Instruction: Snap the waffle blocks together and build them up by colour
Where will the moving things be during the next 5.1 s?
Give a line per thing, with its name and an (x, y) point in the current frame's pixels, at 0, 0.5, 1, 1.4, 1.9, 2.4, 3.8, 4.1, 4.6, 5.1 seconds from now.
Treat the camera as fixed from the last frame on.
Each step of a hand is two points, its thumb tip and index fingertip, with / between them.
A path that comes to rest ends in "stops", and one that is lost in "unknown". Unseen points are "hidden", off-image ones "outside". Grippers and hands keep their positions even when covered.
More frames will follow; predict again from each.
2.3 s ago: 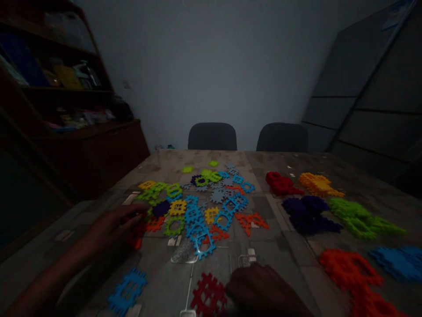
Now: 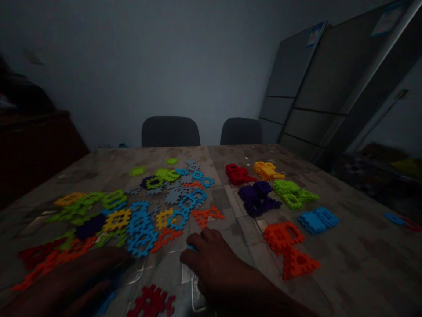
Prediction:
blue square frame waffle block: (191, 255) (203, 254) (202, 261) (202, 261) (202, 261) (202, 261) (202, 261) (204, 262) (197, 264) (179, 275)
blue round-hole waffle block: (178, 218) (178, 218) (178, 218) (178, 218) (177, 221) (200, 254) (207, 257) (207, 258) (199, 260) (181, 271)
blue arch-hole waffle block: (141, 243) (141, 243) (137, 248) (130, 255) (121, 268) (118, 276) (126, 270) (130, 268) (143, 284) (178, 270)
blue grid waffle block: hidden (76, 302) outside stops
right hand: (197, 275)/(185, 266) (202, 256)/(198, 240) (209, 229)/(202, 237) (203, 233)/(190, 228) (172, 232)/(172, 215) (211, 268)/(189, 229) (211, 278)/(193, 235) (211, 279)/(192, 238) (197, 277)/(181, 246) (186, 275)/(179, 282)

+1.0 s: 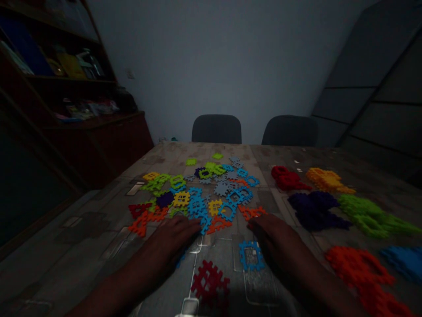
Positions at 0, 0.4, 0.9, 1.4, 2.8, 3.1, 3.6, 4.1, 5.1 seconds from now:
blue square frame waffle block: (251, 256) (251, 256) (251, 256) (251, 256) (251, 256) (252, 258) (248, 257) (237, 261) (251, 257)
blue round-hole waffle block: (228, 211) (228, 211) (225, 212) (248, 249) (252, 254) (252, 255) (248, 254) (236, 258) (251, 254)
blue arch-hole waffle block: (202, 225) (198, 229) (191, 237) (190, 243) (193, 240) (196, 240) (213, 257) (234, 256) (251, 253)
left hand: (183, 239)/(203, 228) (189, 237)/(201, 229) (189, 247)/(199, 218) (188, 234)/(199, 220) (188, 234)/(195, 218) (189, 234)/(197, 219) (205, 258)/(213, 252) (222, 255)/(229, 247) (195, 243)/(208, 242)
right hand: (258, 228)/(249, 233) (252, 230)/(238, 222) (221, 221)/(220, 205) (259, 266)/(238, 222) (257, 275)/(240, 229) (257, 277)/(240, 231) (247, 269)/(233, 235) (242, 263)/(235, 267) (264, 244)/(259, 234)

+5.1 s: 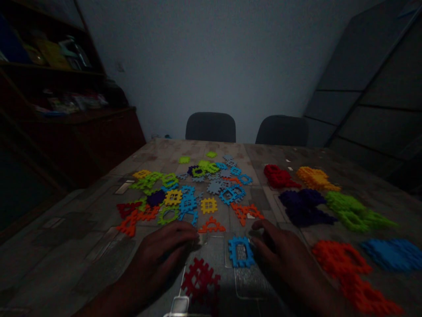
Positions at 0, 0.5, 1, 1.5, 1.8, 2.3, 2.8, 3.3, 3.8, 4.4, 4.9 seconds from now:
blue round-hole waffle block: (241, 251) (242, 251) (242, 256) (244, 257) stops
blue arch-hole waffle block: (241, 250) (242, 250) (242, 255) (245, 256) stops
blue grid waffle block: (155, 274) (155, 274) (155, 274) (155, 274) (155, 274) (155, 274) (155, 274) (155, 274) (157, 278) (142, 259) (138, 269)
blue grid waffle block: (189, 203) (189, 203) (189, 203) (189, 203) (189, 203) (189, 203) (190, 205) (180, 225) (160, 238) stops
left hand: (186, 242)/(199, 240) (170, 223)/(182, 217) (171, 213)/(178, 203) (186, 212)/(190, 194) (184, 212)/(192, 193) (186, 209)/(193, 191) (188, 214)/(196, 188) (175, 240)/(189, 204) (162, 281)/(175, 263) (147, 263)/(161, 235) (135, 281)/(143, 240)
right hand: (255, 241)/(250, 231) (249, 273)/(232, 231) (252, 277)/(230, 234) (260, 278)/(238, 230) (262, 281)/(239, 230) (264, 282)/(242, 228) (258, 282)/(236, 232) (256, 276)/(234, 232) (255, 273)/(236, 234) (256, 273)/(235, 237) (255, 276)/(238, 238)

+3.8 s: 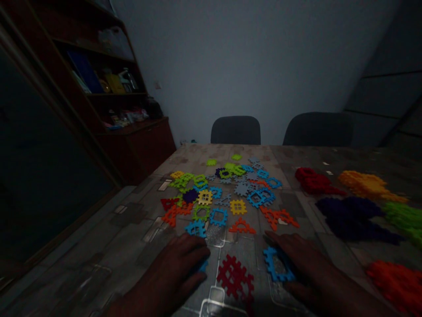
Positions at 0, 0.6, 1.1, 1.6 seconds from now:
blue grid waffle block: (201, 262) (192, 243) (186, 252) (194, 232)
left hand: (200, 270)/(209, 255) (188, 250)/(198, 228) (178, 265)/(183, 231) (188, 243)/(194, 211)

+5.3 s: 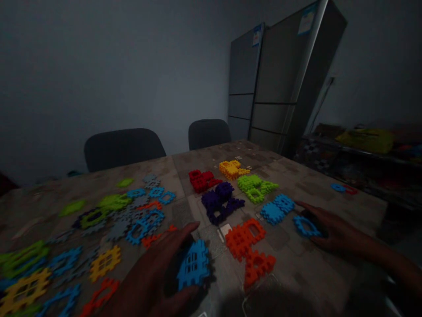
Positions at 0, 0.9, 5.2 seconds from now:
blue square frame waffle block: (307, 227) (299, 223) (285, 229)
blue round-hole waffle block: (307, 225) (299, 222) (285, 227)
blue arch-hole waffle block: (307, 225) (299, 221) (285, 226)
blue grid waffle block: (193, 264) (242, 217) hidden
blue grid waffle block: (194, 268) (244, 220) hidden
left hand: (188, 279)/(194, 227) (244, 228)/(241, 189) unknown
right hand: (307, 234)/(292, 203) (311, 231)/(298, 200) (282, 233)/(290, 207)

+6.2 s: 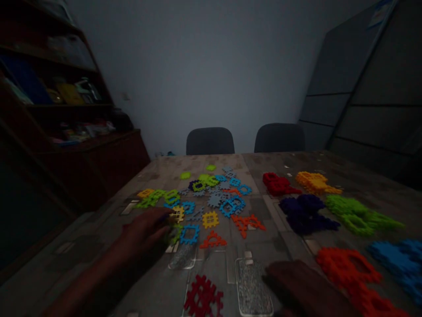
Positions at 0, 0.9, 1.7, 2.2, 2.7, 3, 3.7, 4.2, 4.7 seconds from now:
blue square frame waffle block: (190, 234) (189, 252) (187, 259) (201, 242) (199, 243) (187, 259) (188, 259) (186, 259) (181, 260)
blue open-centre waffle block: (228, 209) (228, 209) (217, 219) (204, 239) (201, 239) (187, 256) (188, 256) (186, 256) (181, 258)
blue open-centre waffle block: (237, 203) (237, 203) (237, 203) (237, 203) (237, 203) (237, 203) (237, 211) (244, 204) (197, 249)
left hand: (169, 226)/(175, 214) (172, 258)/(198, 239) (177, 243)/(188, 230) (198, 256)/(199, 226) (198, 257)/(201, 224) (174, 259)/(188, 233) (184, 272)/(197, 237) (182, 276)/(195, 233) (161, 225)/(167, 216)
right hand: (284, 314)/(263, 279) (242, 232)/(232, 221) (223, 224)/(217, 219) (218, 231)/(213, 225) (211, 250)/(211, 237) (195, 263)/(201, 251) (238, 223)/(238, 205) (248, 210)/(242, 204) (203, 235)/(206, 233)

